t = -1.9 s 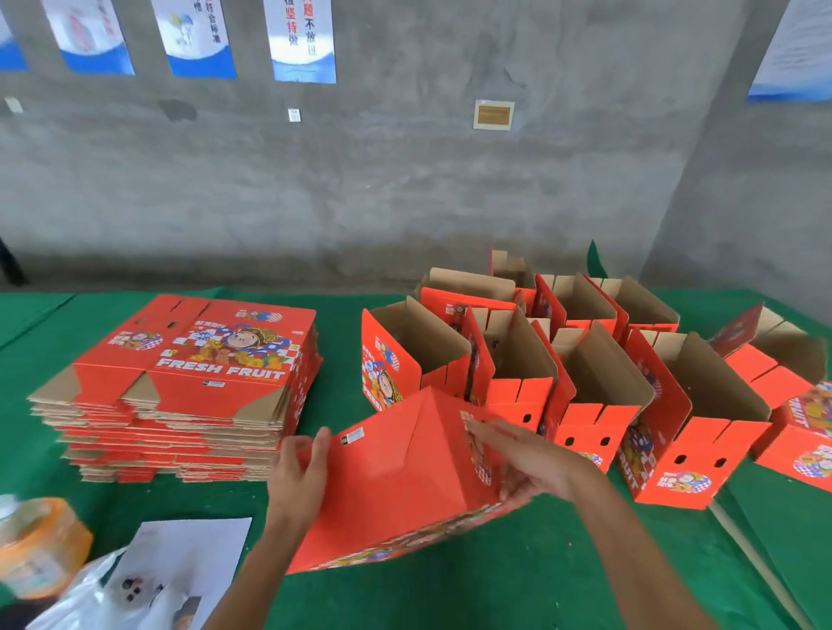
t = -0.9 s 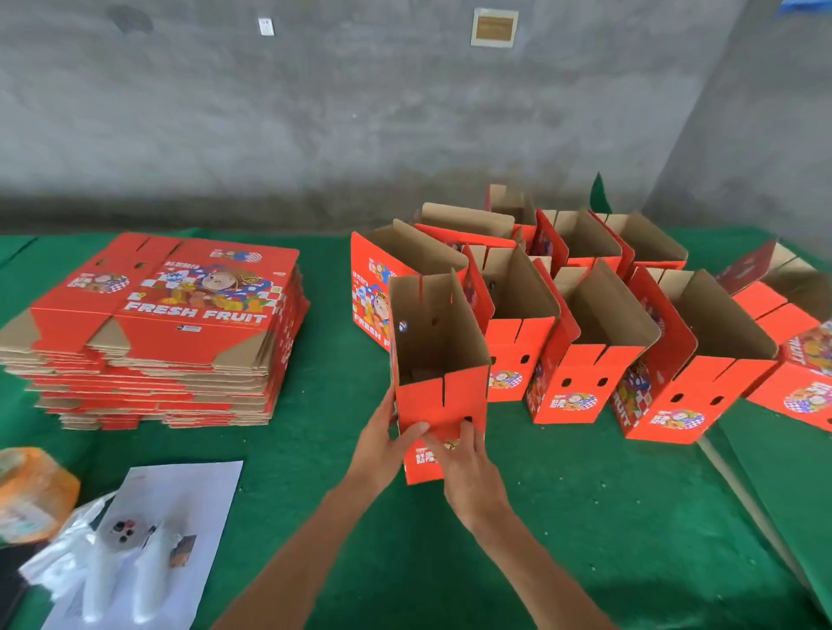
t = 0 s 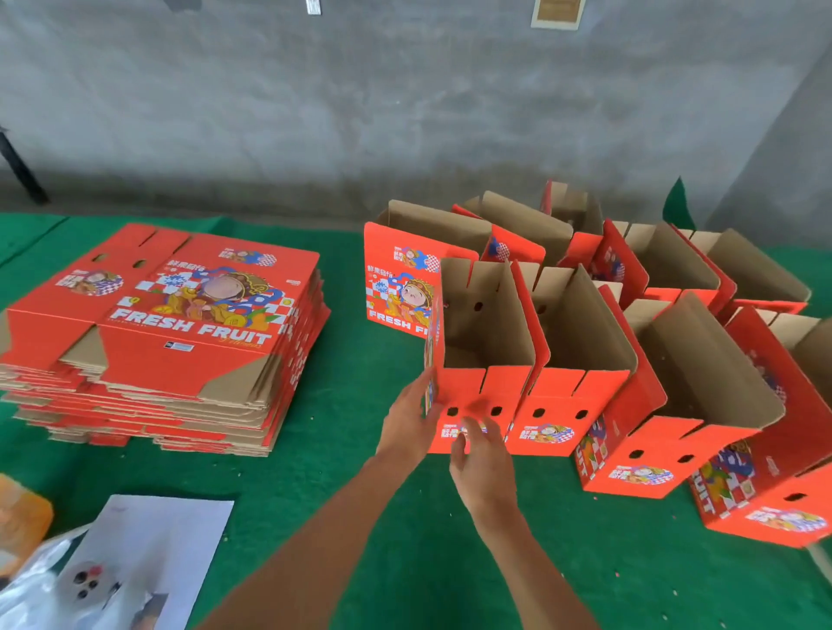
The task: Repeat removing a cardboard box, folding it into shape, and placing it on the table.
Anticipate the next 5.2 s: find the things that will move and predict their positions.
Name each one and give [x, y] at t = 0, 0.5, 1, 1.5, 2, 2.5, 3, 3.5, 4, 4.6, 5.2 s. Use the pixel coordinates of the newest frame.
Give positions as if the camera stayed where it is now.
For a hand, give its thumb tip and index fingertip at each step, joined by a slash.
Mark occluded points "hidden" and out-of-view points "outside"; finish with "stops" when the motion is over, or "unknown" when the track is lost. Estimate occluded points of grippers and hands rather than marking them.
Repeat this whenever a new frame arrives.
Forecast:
red fruit cardboard box: [162, 303] [171, 303] [176, 307] [133, 341] [357, 450] [424, 593] [456, 594] [486, 530] [496, 518] [496, 539] [448, 511]
left hand: [438, 404]/[433, 364] [211, 377]/[166, 338] [193, 390]/[183, 381] [226, 258]/[215, 252] [361, 260]/[337, 252] [465, 442]/[468, 396] [429, 569]/[431, 504] [468, 511]/[464, 477] [474, 484]/[402, 393] [480, 475]/[422, 384] [387, 435]/[357, 399]
right hand: [464, 438]/[461, 417] [257, 382]/[266, 371] [235, 392]/[247, 400] [306, 332]/[326, 327] [488, 373]/[496, 324] [592, 508]/[612, 506] [650, 494]/[668, 502] [625, 461]/[644, 470] [583, 469]/[593, 409] [549, 484]/[571, 440] [569, 457]/[569, 501]

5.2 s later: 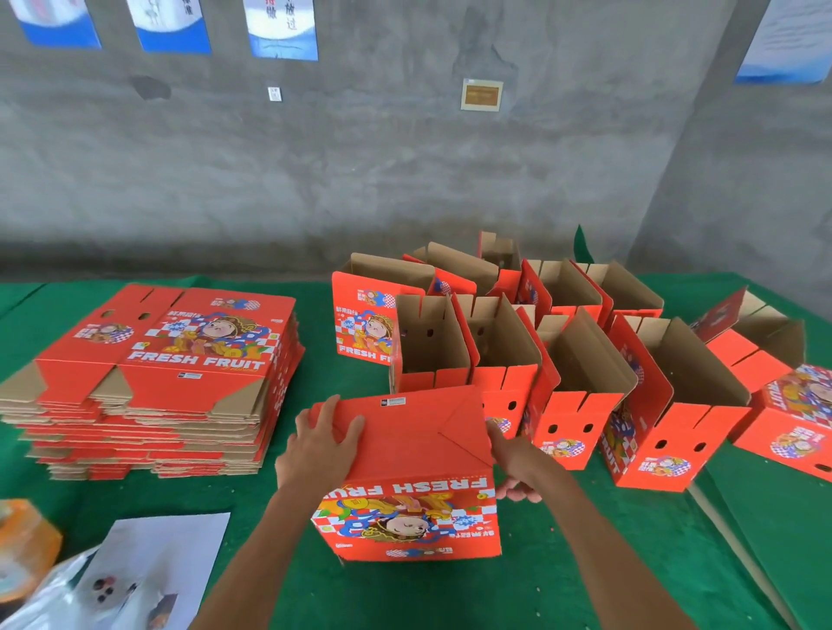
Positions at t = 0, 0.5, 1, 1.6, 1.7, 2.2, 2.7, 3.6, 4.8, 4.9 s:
red fruit cardboard box: [410, 474] [316, 464] [279, 421] [341, 382] [345, 373] [358, 340] stops
red fruit cardboard box: [169, 343] [169, 343] [169, 343] [169, 343] [169, 343] [169, 343] [168, 341] [175, 336] [335, 539] [346, 539]
left hand: [360, 415]/[336, 397] [239, 460]/[214, 465] [211, 432]/[250, 430] [322, 429]/[313, 401] [323, 420]/[320, 398] [341, 389]/[337, 365] [234, 387]/[211, 355] [180, 423]/[182, 412] [336, 377]/[343, 383] [363, 377]/[370, 378]
right hand: [490, 420]/[497, 458] [363, 377]/[378, 393] [276, 435]/[273, 392] [355, 455]/[326, 418] [356, 453]/[329, 413] [358, 413]/[347, 380] [252, 383]/[265, 384] [242, 363]/[246, 359] [482, 420]/[485, 440] [496, 430]/[495, 447]

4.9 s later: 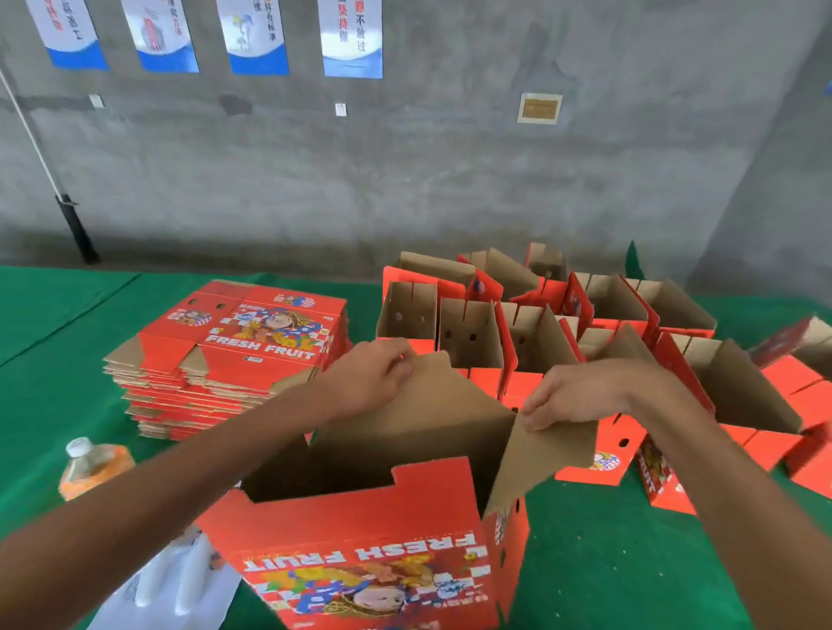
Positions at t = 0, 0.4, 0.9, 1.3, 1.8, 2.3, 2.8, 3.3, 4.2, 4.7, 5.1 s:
red fruit cardboard box: [383, 500] [471, 484] [470, 476] [470, 476] [464, 472] [467, 474] [467, 492] [451, 484] [393, 410] [402, 424] [402, 396]
left hand: [407, 363]/[413, 365] [437, 411]/[465, 382] [375, 415]/[416, 415] [400, 418]/[401, 404] [399, 446]/[401, 378] [418, 453]/[435, 410] [450, 447]/[416, 395] [405, 418]/[385, 411] [349, 422]/[361, 418] [386, 455]/[374, 427] [386, 442]/[374, 415]
right hand: [522, 418]/[521, 435] [559, 420]/[556, 423] [566, 426]/[530, 422] [575, 417]/[546, 412] [529, 436]/[520, 399] [512, 436]/[516, 379] [489, 440]/[509, 411] [531, 404]/[523, 451] [393, 428]/[379, 398] [394, 506]/[383, 456] [392, 487]/[387, 441]

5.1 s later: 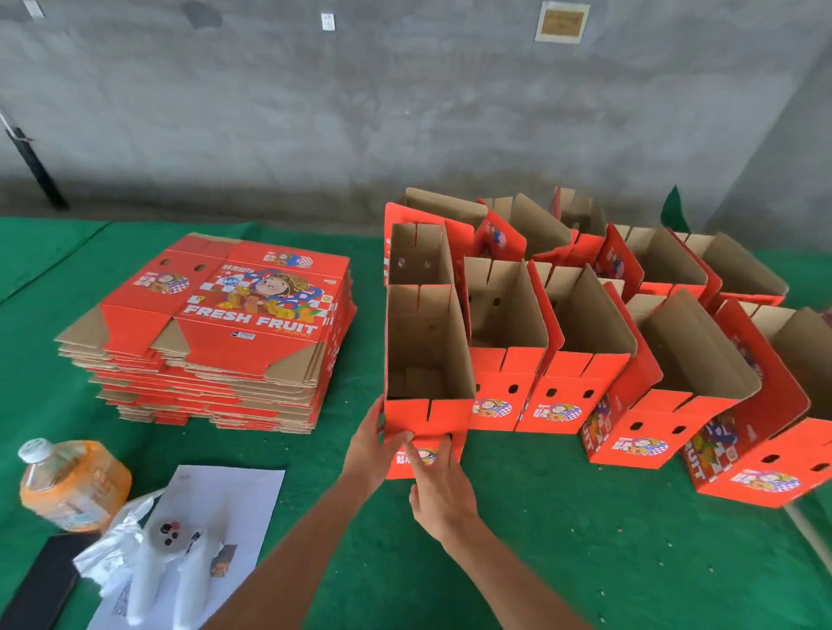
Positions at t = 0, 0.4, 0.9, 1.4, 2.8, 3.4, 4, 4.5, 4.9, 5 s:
red fruit cardboard box: [428, 383] [388, 331] [499, 399] stops
red fruit cardboard box: [224, 299] [224, 299] [218, 303] [228, 305] [319, 433] [563, 476] [531, 549] [523, 552] [541, 548] [554, 553]
left hand: [409, 436]/[392, 402] [384, 384]/[372, 364] [267, 363]/[222, 339] [261, 371]/[230, 359] [328, 306]/[311, 300] [550, 387]/[530, 358] [537, 437]/[554, 373] [433, 514]/[440, 489] [477, 512]/[453, 462] [502, 504]/[461, 427]
right hand: [417, 487]/[409, 433] [402, 420]/[396, 399] [299, 369]/[309, 382] [276, 366]/[296, 365] [531, 366]/[495, 357] [705, 477]/[706, 486] [692, 499]/[701, 516] [678, 475]/[680, 490] [644, 476]/[654, 483] [643, 467]/[678, 487]

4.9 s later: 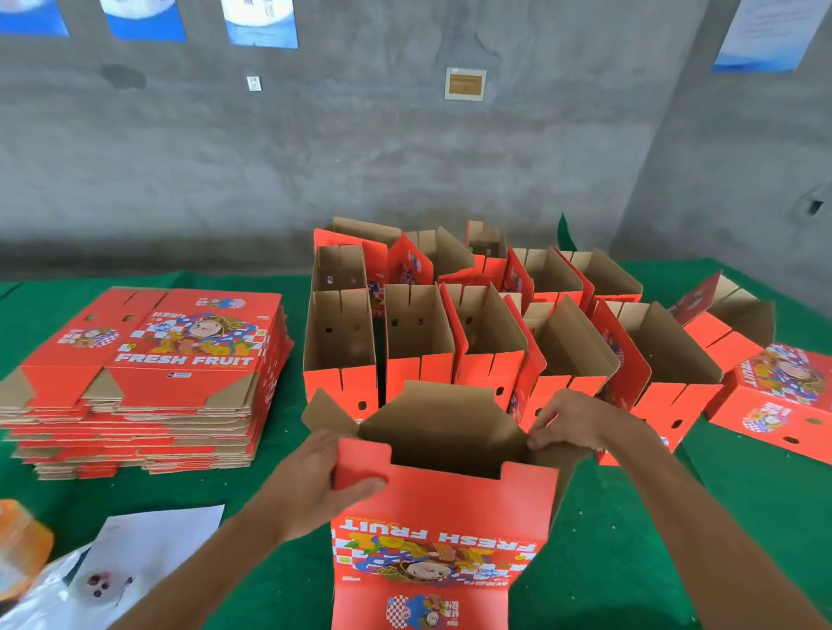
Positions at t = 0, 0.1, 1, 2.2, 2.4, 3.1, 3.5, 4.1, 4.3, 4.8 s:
red fruit cardboard box: [439, 507] [450, 509] [465, 520] [453, 522] [442, 524] [436, 484] [457, 467] [460, 400] [463, 397] [474, 402]
left hand: [382, 482]/[367, 451] [404, 475]/[373, 421] [403, 473]/[394, 440] [406, 452]/[391, 444] [398, 451]/[386, 445] [435, 448]/[411, 407] [434, 503]/[421, 459] [440, 423]/[429, 396] [431, 420]/[421, 399] [212, 404]/[197, 383]
right hand: [524, 441]/[533, 446] [522, 433]/[551, 445] [520, 485]/[503, 440] [540, 469]/[539, 529] [528, 485]/[524, 528] [421, 498]/[412, 454] [457, 570]/[425, 513] [450, 474]/[437, 438] [432, 453]/[431, 452] [231, 410]/[231, 397]

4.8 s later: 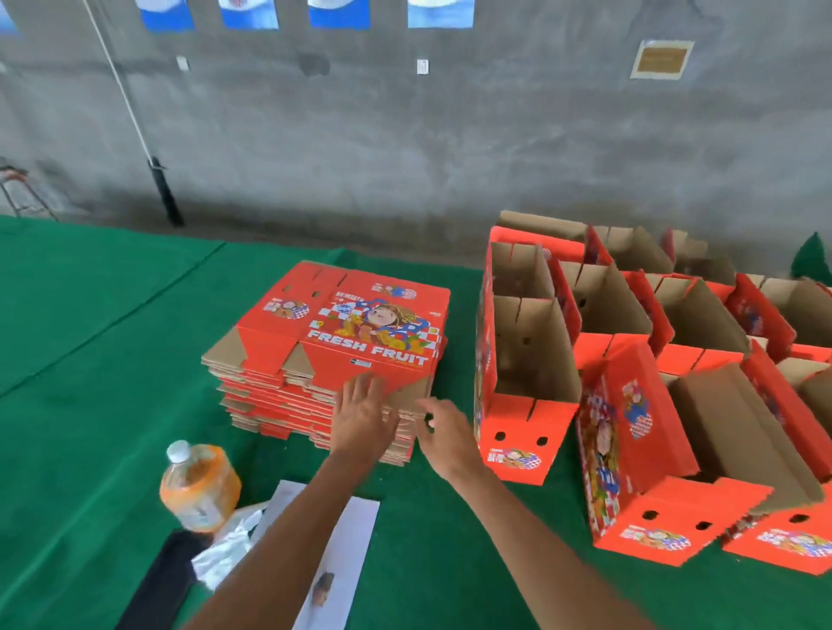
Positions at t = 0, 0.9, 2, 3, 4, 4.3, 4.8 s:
red fruit cardboard box: [341, 327] [344, 364] [539, 612] [668, 625] outside outside outside
left hand: [396, 406]/[383, 380] [367, 460]/[364, 445] [573, 424]/[542, 458] [591, 541]/[582, 529] [643, 578]/[722, 531] [676, 544]/[655, 507] [696, 544]/[653, 495]
right hand: [416, 419]/[415, 403] [433, 430]/[439, 430] [772, 545]/[742, 552] outside [809, 598]/[831, 512] outside/[807, 595] [821, 592]/[820, 573]

